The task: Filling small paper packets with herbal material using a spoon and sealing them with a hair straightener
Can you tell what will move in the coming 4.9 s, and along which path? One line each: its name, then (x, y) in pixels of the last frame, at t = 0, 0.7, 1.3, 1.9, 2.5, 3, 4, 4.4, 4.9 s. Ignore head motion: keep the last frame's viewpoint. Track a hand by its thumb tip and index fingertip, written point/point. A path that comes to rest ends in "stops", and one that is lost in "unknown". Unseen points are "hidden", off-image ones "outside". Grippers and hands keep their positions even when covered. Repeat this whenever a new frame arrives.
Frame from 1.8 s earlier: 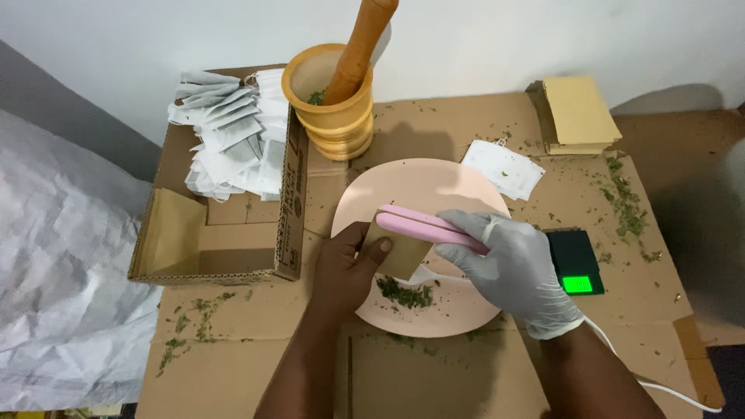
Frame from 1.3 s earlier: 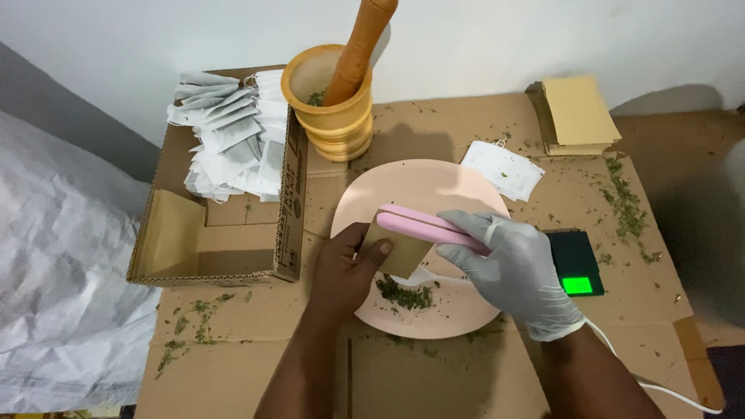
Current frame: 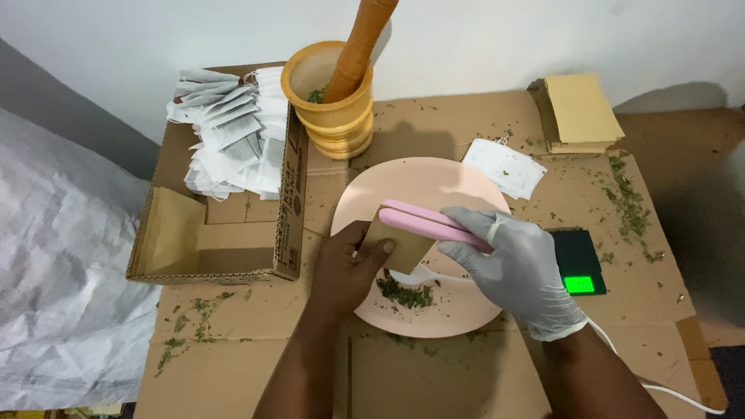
left hand: (391, 241)/(387, 228) (397, 251)/(383, 223) (397, 257)/(388, 228) (398, 237)/(386, 223) (400, 243)/(387, 224) (403, 246)/(389, 224) (401, 257)/(389, 226) (399, 254)/(390, 226) (407, 258)/(386, 220)

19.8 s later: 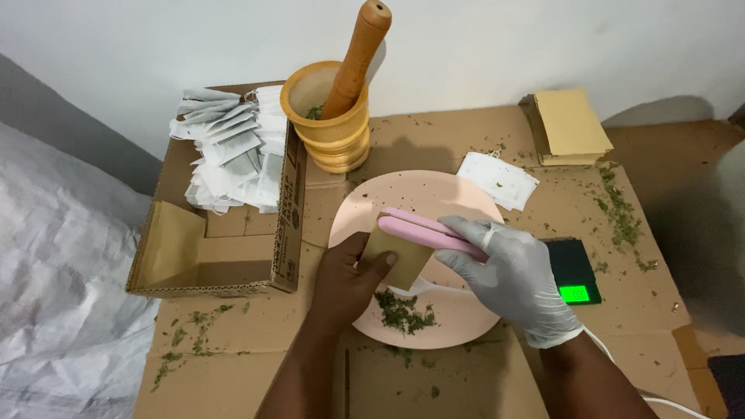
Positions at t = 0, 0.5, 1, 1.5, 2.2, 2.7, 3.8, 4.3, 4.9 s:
pink hair straightener: (452, 240) (451, 240) (451, 239) (451, 240) (480, 213) (598, 199) (587, 198) stops
brown paper packet: (397, 255) (396, 256) (396, 255) (396, 256) (398, 248) (394, 246) (380, 236) (387, 254) (301, 198)
left hand: (388, 256)/(387, 243) (387, 256)/(385, 245) (391, 255)/(387, 241) (388, 255)/(385, 242) (387, 253)/(388, 246) (382, 256)/(382, 244) (367, 250)/(364, 249) (372, 215)/(374, 187) (224, 210)/(232, 182)
right hand: (440, 254)/(442, 222) (442, 253)/(444, 223) (440, 253)/(445, 221) (439, 252)/(443, 220) (466, 218)/(474, 185) (590, 211)/(612, 209) (406, 275)/(413, 229) (401, 266)/(406, 233) (409, 252)/(422, 212)

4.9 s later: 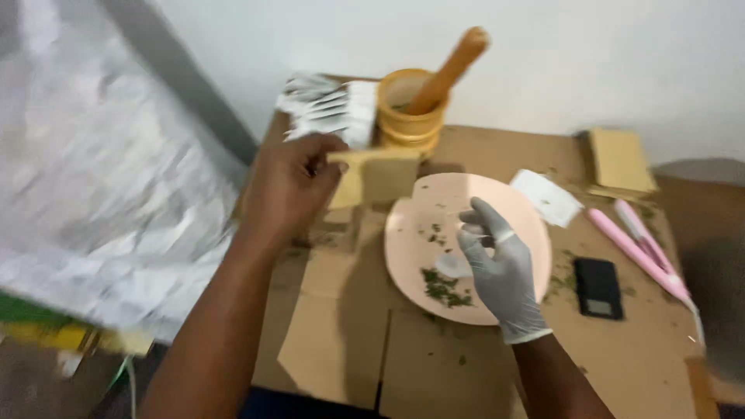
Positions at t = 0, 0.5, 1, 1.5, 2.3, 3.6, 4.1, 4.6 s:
brown paper packet: (375, 176) (261, 175) (267, 185) (272, 189) hidden (278, 212) stops
white tea bag: hidden hidden hidden hidden hidden (289, 87) (291, 85) (359, 132)
left hand: (330, 169)/(341, 148) (213, 195)/(216, 191) (236, 203)/(229, 203) (239, 208)/(235, 205) (288, 184)/(282, 184) (266, 102)/(278, 97) (260, 79)/(268, 78) (350, 118)/(354, 97)
right hand: (461, 233)/(475, 203) (358, 277)/(357, 240) (374, 275)/(376, 244) (375, 270)/(377, 240) (381, 268)/(384, 239) (397, 264)/(401, 234) (397, 263)/(402, 231) (413, 253)/(421, 224)

